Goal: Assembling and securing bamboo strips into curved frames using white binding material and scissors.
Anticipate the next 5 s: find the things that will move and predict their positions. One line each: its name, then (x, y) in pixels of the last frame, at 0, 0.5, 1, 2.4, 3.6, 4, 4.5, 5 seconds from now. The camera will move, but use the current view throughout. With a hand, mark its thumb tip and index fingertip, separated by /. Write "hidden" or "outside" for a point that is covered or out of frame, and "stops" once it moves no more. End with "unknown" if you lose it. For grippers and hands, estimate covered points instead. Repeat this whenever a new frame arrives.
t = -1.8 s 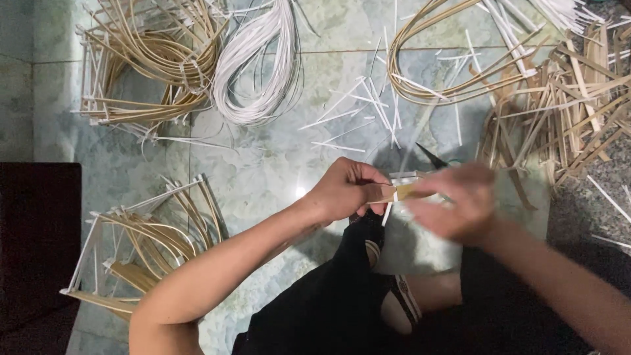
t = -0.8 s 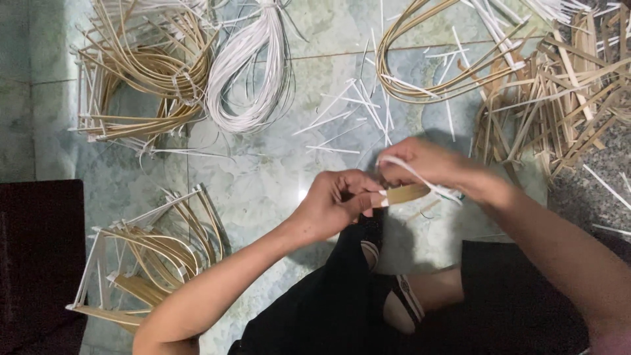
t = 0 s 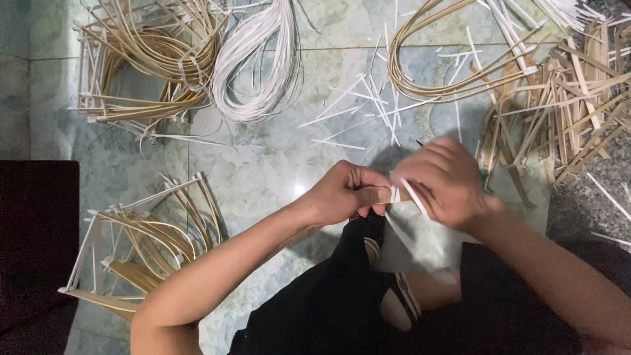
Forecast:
white binding strip: (411, 195) (381, 196) (384, 217) (378, 227) (383, 209) (444, 227) (391, 171) (406, 204)
left hand: (388, 194)/(391, 198) (386, 199)/(392, 186) (385, 192)/(386, 201) (383, 193)/(380, 202) (383, 192)/(383, 202) (384, 197)/(384, 203) (392, 212)/(402, 186) (392, 203)/(396, 196)
right hand: (395, 187)/(397, 179) (388, 175)/(385, 180) (398, 196)/(398, 192) (385, 218)/(385, 215) (404, 203)/(402, 203) (413, 192)/(419, 193) (393, 170)/(398, 175) (399, 214)/(398, 214)

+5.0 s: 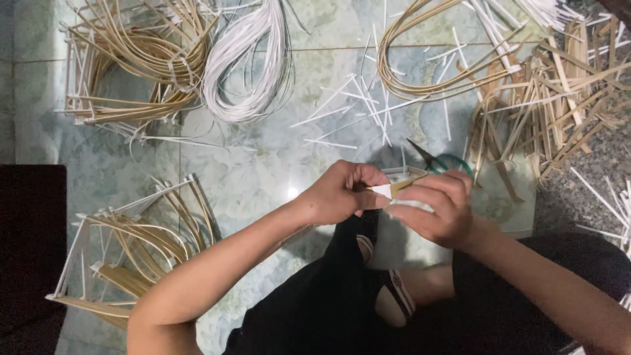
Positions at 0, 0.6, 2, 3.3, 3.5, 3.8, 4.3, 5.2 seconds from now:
curved bamboo frame with white crossbars: (394, 187) (384, 196) (396, 189) (386, 188) (386, 188) (380, 189) (375, 188) (375, 191)
white binding strip: (399, 201) (366, 242) (388, 256) (416, 165) (413, 186) (399, 188) (395, 193) (394, 187)
left hand: (386, 201)/(390, 194) (384, 213)/(384, 203) (375, 199)/(378, 202) (381, 203)/(387, 184) (380, 203)/(384, 185) (378, 202)/(379, 186) (374, 200)/(376, 180) (376, 203)/(378, 186)
right hand: (393, 211)/(392, 212) (373, 188)/(369, 177) (376, 226)/(380, 222) (417, 143)/(409, 138) (398, 178)/(390, 169) (395, 186)/(384, 171) (392, 186)/(380, 173) (394, 191)/(387, 177)

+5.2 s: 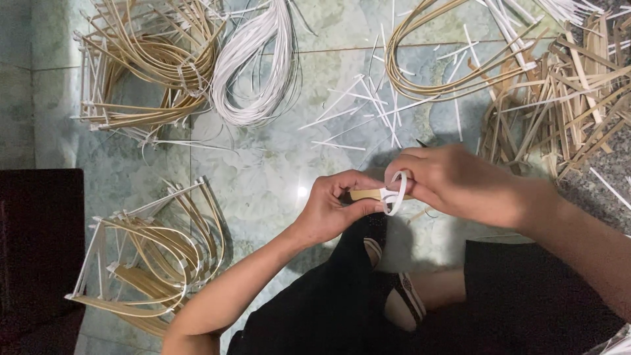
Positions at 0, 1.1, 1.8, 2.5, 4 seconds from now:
curved bamboo frame with white crossbars: (380, 194) (375, 195) (379, 197) (399, 190) (400, 217)
white binding strip: (398, 191) (388, 179) (394, 180) (396, 247) (428, 156)
left hand: (381, 207)/(383, 190) (382, 206)/(385, 192) (383, 209)/(386, 194) (381, 207)/(386, 190) (387, 228)/(390, 213)
right hand: (399, 196)/(391, 182) (396, 201)/(396, 191) (399, 200)/(398, 190) (427, 343)/(424, 336) (409, 188)/(405, 183)

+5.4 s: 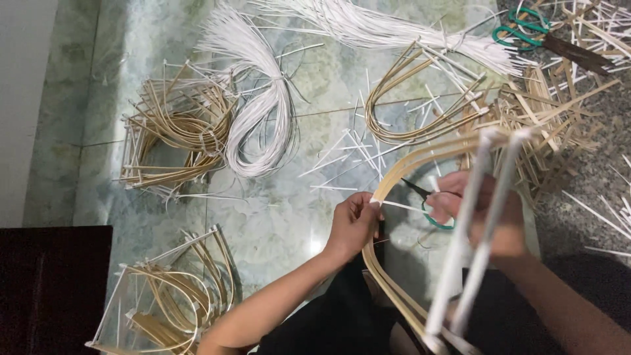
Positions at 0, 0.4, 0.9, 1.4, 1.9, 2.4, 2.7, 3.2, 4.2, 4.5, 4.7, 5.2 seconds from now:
curved bamboo frame with white crossbars: (399, 222) (404, 221) (400, 226) (399, 228) (399, 229) (397, 231) (397, 230) (382, 216) (339, 215) (308, 213) (298, 213) (308, 218)
white binding strip: (404, 206) (401, 202) (403, 204) (405, 204) (406, 207) (405, 206) (392, 202) (397, 265) (405, 228) (378, 218) (358, 188) (385, 196)
small green-handled scissors: (430, 202) (430, 202) (430, 202) (430, 202) (430, 202) (430, 202) (430, 202) (430, 202) (430, 202) (447, 194) (431, 214) (370, 213)
left hand: (379, 204)/(383, 210) (380, 203)/(387, 210) (379, 204)/(390, 207) (382, 206)/(392, 211) (381, 207)/(393, 211) (380, 207)/(390, 206) (377, 205)/(388, 207) (372, 207)/(383, 208) (373, 206)/(386, 210) (343, 186)/(352, 180) (330, 177)/(336, 169) (344, 175)/(348, 167)
right hand: (434, 208)/(427, 196) (404, 204)/(401, 193) (397, 207)/(397, 196) (395, 207)/(395, 198) (397, 211)/(396, 203) (397, 208)/(395, 200) (389, 224)/(389, 203) (414, 297)/(410, 285) (448, 219)/(439, 222) (453, 208)/(452, 193) (430, 230)/(429, 217) (355, 217)/(365, 222)

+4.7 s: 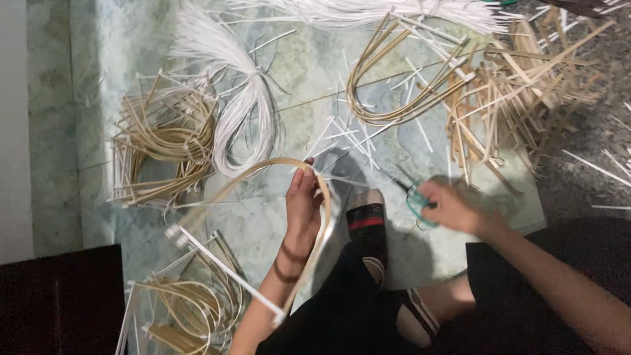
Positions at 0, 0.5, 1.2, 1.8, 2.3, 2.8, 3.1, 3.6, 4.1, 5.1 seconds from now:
curved bamboo frame with white crossbars: (281, 212) (292, 216) (284, 118) (393, 177) (393, 173) (389, 176) (388, 175) (403, 190) (384, 200) (393, 199)
white binding strip: (340, 178) (368, 183) hidden hidden hidden hidden hidden hidden hidden hidden
small green-handled scissors: (414, 199) (345, 208) (439, 216) (442, 226) stops
white binding strip: hidden hidden hidden (576, 173) (572, 172) (578, 186) (546, 174) (401, 212) (394, 213) (409, 252)
left hand: (310, 171)/(316, 161) (323, 167)/(327, 157) (237, 144)/(227, 127) (377, 205)/(371, 163) (377, 205)/(382, 182) (371, 206)/(375, 191) (371, 206)/(374, 190) (384, 221)/(382, 193) (396, 224)/(403, 209) (387, 208)/(390, 206)
right hand: (420, 212)/(418, 198) (340, 210)/(352, 212) (458, 219)/(465, 210) (596, 183)/(608, 181) (574, 179)/(587, 176) (589, 198)/(599, 194) (546, 194)/(555, 190) (417, 225)/(409, 218) (405, 218)/(397, 198) (398, 234)/(398, 230)

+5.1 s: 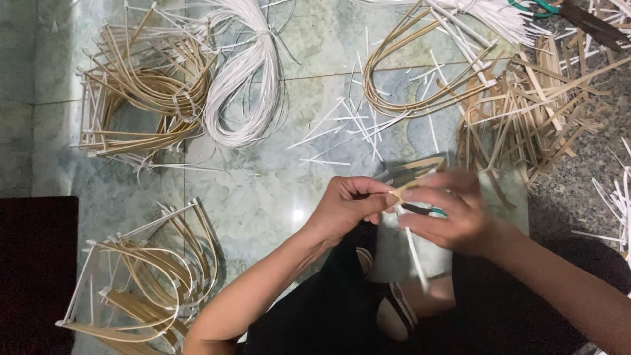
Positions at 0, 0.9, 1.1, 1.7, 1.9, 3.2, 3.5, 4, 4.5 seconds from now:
curved bamboo frame with white crossbars: (399, 190) (397, 211) (398, 213) (403, 201) (403, 201) (401, 198) (400, 206) (408, 207) (398, 209)
white binding strip: (412, 247) (362, 226) (369, 166) (406, 213) (410, 248) (422, 269) (412, 207) (411, 211) (411, 216)
left hand: (392, 200)/(394, 198) (398, 225)/(409, 218) (400, 228)/(406, 216) (397, 210)/(404, 207) (398, 206)/(405, 204) (399, 209)/(406, 213) (401, 221)/(410, 218) (399, 215)/(406, 213) (404, 225)/(412, 222)
right hand: (401, 227)/(403, 224) (424, 191)/(428, 177) (410, 192)/(414, 188) (423, 213)/(419, 213) (411, 222)/(409, 221) (404, 220)/(403, 212) (413, 197)/(419, 192) (427, 192)/(429, 189) (412, 205)/(413, 202)

